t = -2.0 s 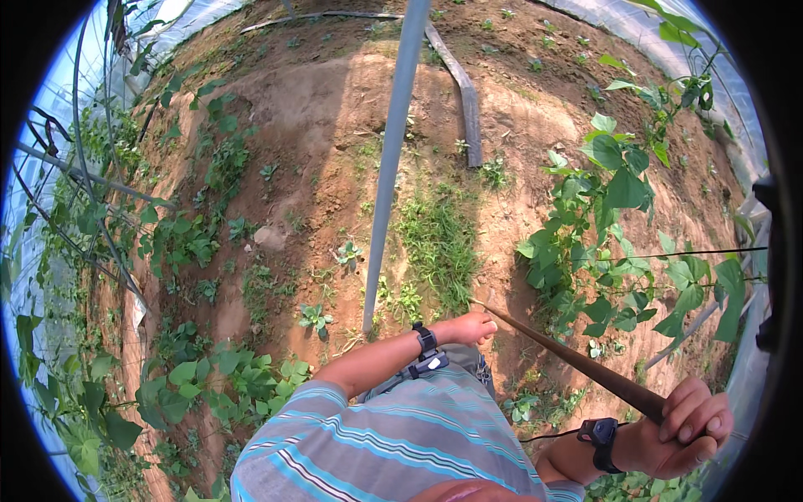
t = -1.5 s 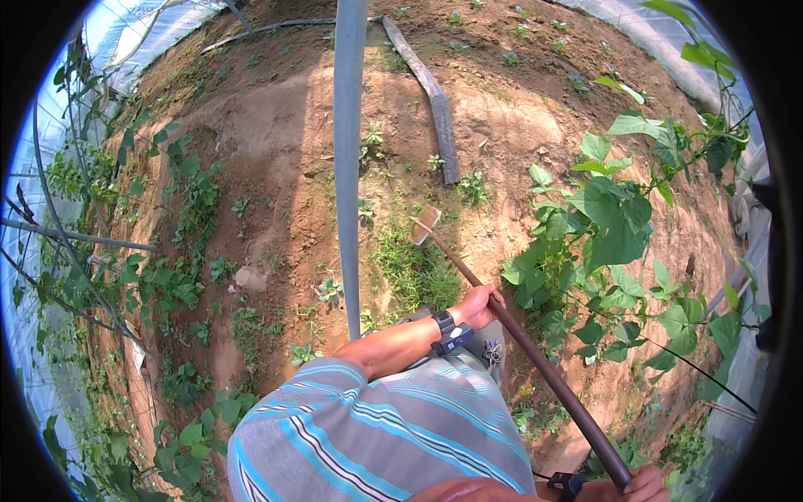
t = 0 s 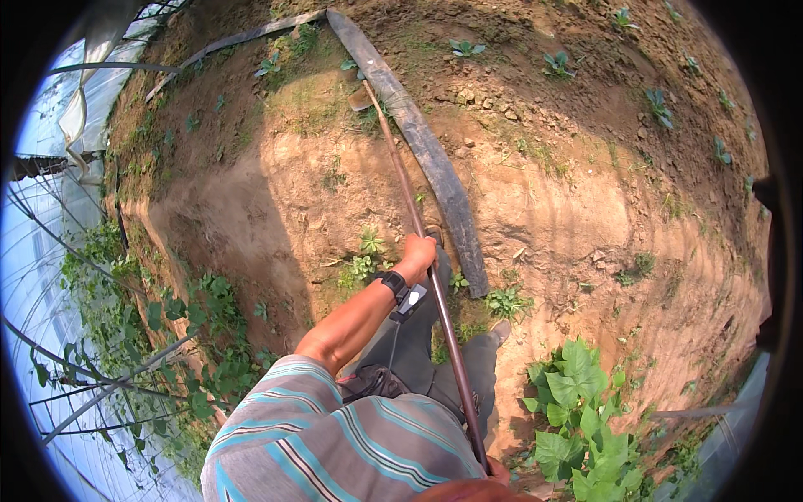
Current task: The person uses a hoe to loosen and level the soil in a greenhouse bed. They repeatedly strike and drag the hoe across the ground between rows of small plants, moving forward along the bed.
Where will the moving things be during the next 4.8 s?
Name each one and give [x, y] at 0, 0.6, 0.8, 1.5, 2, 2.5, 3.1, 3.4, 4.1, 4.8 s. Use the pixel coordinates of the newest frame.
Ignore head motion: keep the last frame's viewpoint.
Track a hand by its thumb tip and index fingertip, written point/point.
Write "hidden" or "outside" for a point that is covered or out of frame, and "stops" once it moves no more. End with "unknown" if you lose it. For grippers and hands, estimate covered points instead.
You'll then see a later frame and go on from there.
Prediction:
long-handled hoe: [435, 286] [454, 236] [436, 226] [292, 134] [256, 66] [249, 40] [225, 18] [219, 11] [231, 9] outside
flat black irrigation hose: [351, 38] [353, 14] [338, 13] [359, 31] [359, 31] [359, 31] [359, 31] outside outside outside
left hand: [432, 239]/[433, 245] [452, 197]/[450, 201] [439, 207]/[434, 210] [292, 118]/[292, 119] [269, 70]/[272, 69] [262, 43]/[262, 43] [238, 22]/[237, 21] [230, 11]/[229, 12] [246, 11]/[246, 11] outside
right hand: [472, 465]/[476, 457] [477, 449]/[481, 444] [474, 459]/[479, 454] [424, 294]/[443, 287] [286, 61]/[310, 57] [241, 30]/[254, 30] [195, 10]/[203, 9] [190, 5]/[197, 4] [196, 8]/[204, 7] [206, 13]/[209, 15]

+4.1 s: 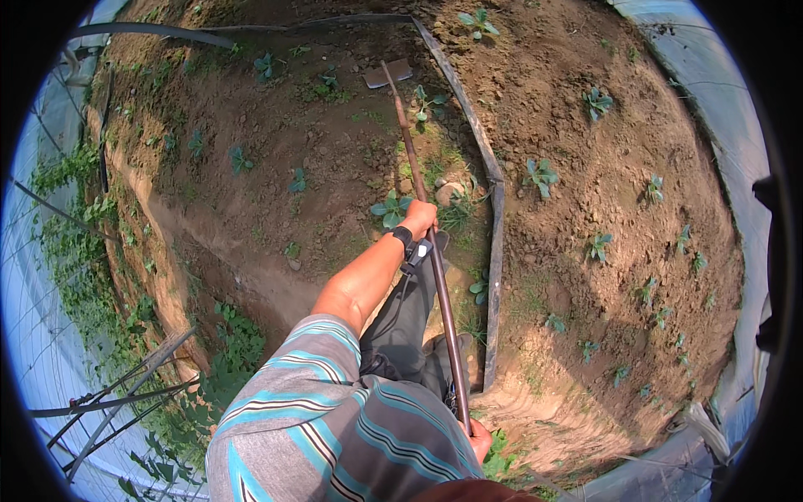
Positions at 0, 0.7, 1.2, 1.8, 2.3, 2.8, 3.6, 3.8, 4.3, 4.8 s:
long-handled hoe: [435, 254] [448, 227] [427, 265] [391, 344] [437, 389] [467, 375] [458, 420] [448, 446] [433, 467] [391, 475]
flat black irrigation hose: [477, 128] [464, 98] [451, 411] stops
left hand: [433, 207]/[434, 211] [454, 212]/[450, 214] [426, 222]/[422, 223] [348, 225]/[348, 230] [408, 261]/[406, 264] [509, 242]/[507, 246] [532, 332]/[531, 336] [521, 367]/[517, 370] [502, 407]/[502, 412] [454, 445]/[452, 448]
right hand: [455, 424]/[460, 420] [460, 431]/[460, 429] [442, 444]/[447, 440] [461, 453]/[465, 449] [484, 487]/[485, 485] [451, 483]/[452, 480] [388, 498]/[388, 494] outside outside outside

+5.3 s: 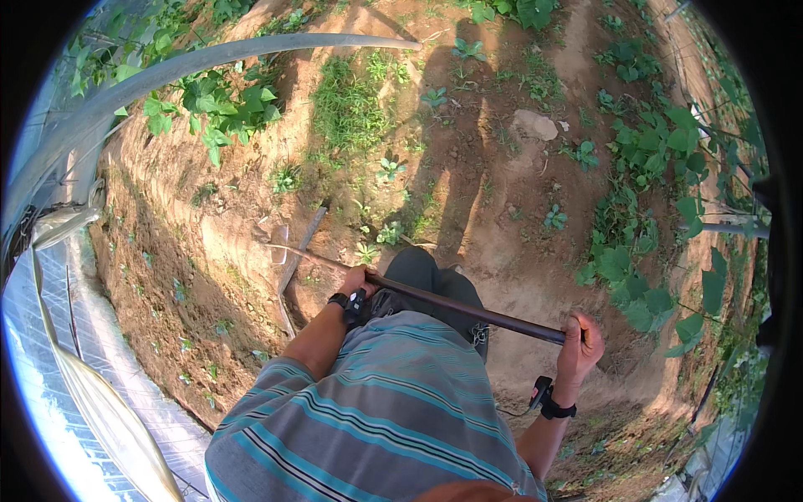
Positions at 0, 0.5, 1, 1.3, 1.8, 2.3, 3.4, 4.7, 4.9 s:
long-handled hoe: [414, 292] [439, 169] [417, 100] [428, 134] [474, 155] [491, 173] [492, 167] [548, 207] [538, 220]
large clump of grassy weeds: [346, 107] [346, 107] [346, 107] [346, 107] [346, 107] [346, 107] [378, 106] [431, 265] [407, 292]
left hand: [367, 266]/[367, 270] [425, 165]/[428, 170] [402, 88]/[404, 91] [435, 132]/[431, 140] [488, 153]/[483, 161] [536, 181]/[533, 186] [522, 170]/[519, 178] [551, 196]/[553, 195] [535, 204]/[539, 206]
right hand: [570, 320]/[571, 317] [578, 230]/[586, 225] [491, 162]/[495, 159] [508, 195]/[514, 196] [589, 226]/[594, 225] [618, 244]/[621, 244] [624, 227]/[628, 229] [677, 96]/[672, 92] [625, 77]/[619, 76]

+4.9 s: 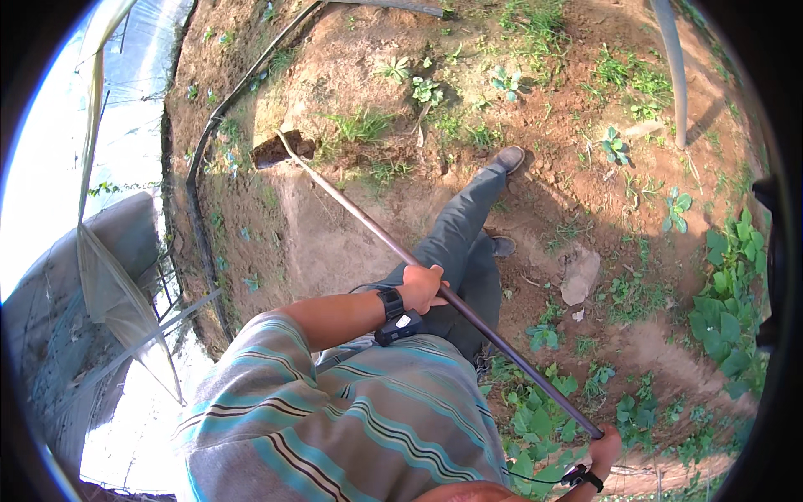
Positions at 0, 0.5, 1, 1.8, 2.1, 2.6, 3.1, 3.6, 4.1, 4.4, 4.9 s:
long-handled hoe: [424, 274] [423, 242] [521, 215] [522, 212] [504, 265] [541, 192] [512, 245] [581, 159] [557, 183] [595, 170] [537, 210]
left hand: [440, 271]/[439, 277] [423, 223]/[421, 227] [528, 214]/[525, 216] [529, 226]/[517, 231] [486, 341]/[476, 348] [550, 202]/[538, 208] [505, 285]/[493, 283] [595, 148]/[582, 145] [565, 193]/[554, 188] [609, 163]/[599, 158] [540, 234]/[533, 227]
right hand: [599, 435]/[602, 427] [574, 406]/[578, 400] [455, 411]/[461, 416] [454, 397]/[458, 399] [422, 438]/[425, 441] [452, 383]/[454, 387] [411, 429]/[413, 432] [487, 286]/[486, 293] [453, 335]/[454, 339] [502, 274]/[502, 279] [396, 366]/[396, 369]

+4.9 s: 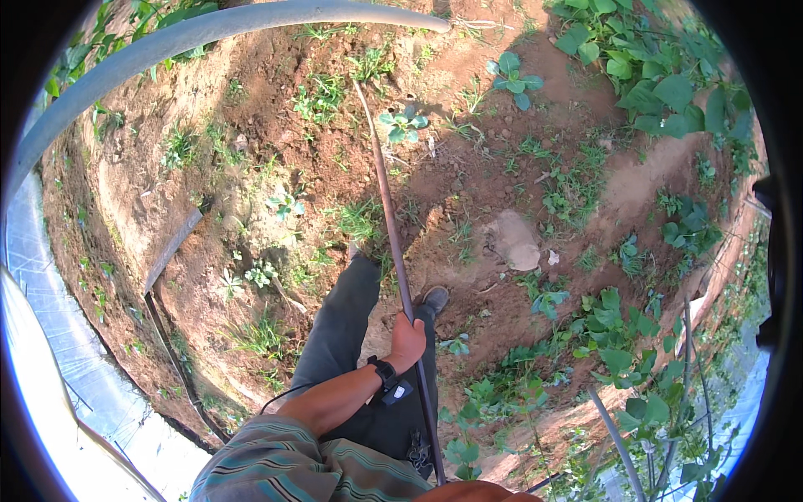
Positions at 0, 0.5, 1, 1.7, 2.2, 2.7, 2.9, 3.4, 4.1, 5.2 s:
long-handled hoe: [404, 286] [437, 248] [458, 314] [458, 340] [390, 302] [407, 303] [331, 258] [344, 299] [300, 226] [290, 263]
left hand: [420, 315]/[410, 315] [449, 257]/[436, 258] [467, 353]/[456, 353] [485, 409]/[477, 409] [396, 300]/[390, 305] [421, 324]/[418, 328] [328, 247]/[329, 253] [351, 307]/[349, 313] [296, 214]/[293, 221] [295, 261]/[293, 268]
right hand: [435, 485]/[438, 485] [437, 437]/[440, 440] [431, 495]/[433, 497] [492, 493]/[497, 494] [490, 443]/[498, 443] [499, 467]/[506, 467] [447, 407]/[457, 404] [462, 450]/[470, 447] [410, 374]/[418, 372] [403, 415]/[414, 414]

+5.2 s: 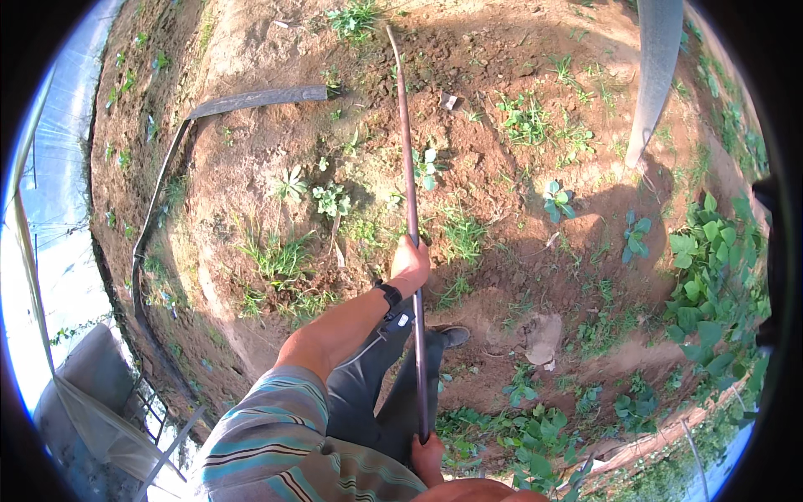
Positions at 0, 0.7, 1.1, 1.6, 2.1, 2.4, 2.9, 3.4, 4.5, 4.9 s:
long-handled hoe: [414, 236] [384, 201] [390, 182] [382, 199] [399, 290] [414, 343] [435, 368] [458, 394] [424, 361] [418, 372]
left hand: [424, 241]/[411, 242] [392, 182]/[380, 186] [398, 164]/[387, 169] [391, 187]/[379, 191] [407, 295]/[396, 296] [426, 355]/[416, 357] [439, 341]/[435, 345] [471, 414]/[466, 418] [430, 361]/[422, 362] [428, 380]/[419, 381]
right hand: [415, 433]/[423, 436] [395, 404]/[404, 406] [409, 390]/[421, 384] [400, 388]/[410, 383] [428, 457]/[437, 452] [449, 488]/[456, 486] [480, 498]/[485, 495] outside [477, 497]/[481, 495] outside

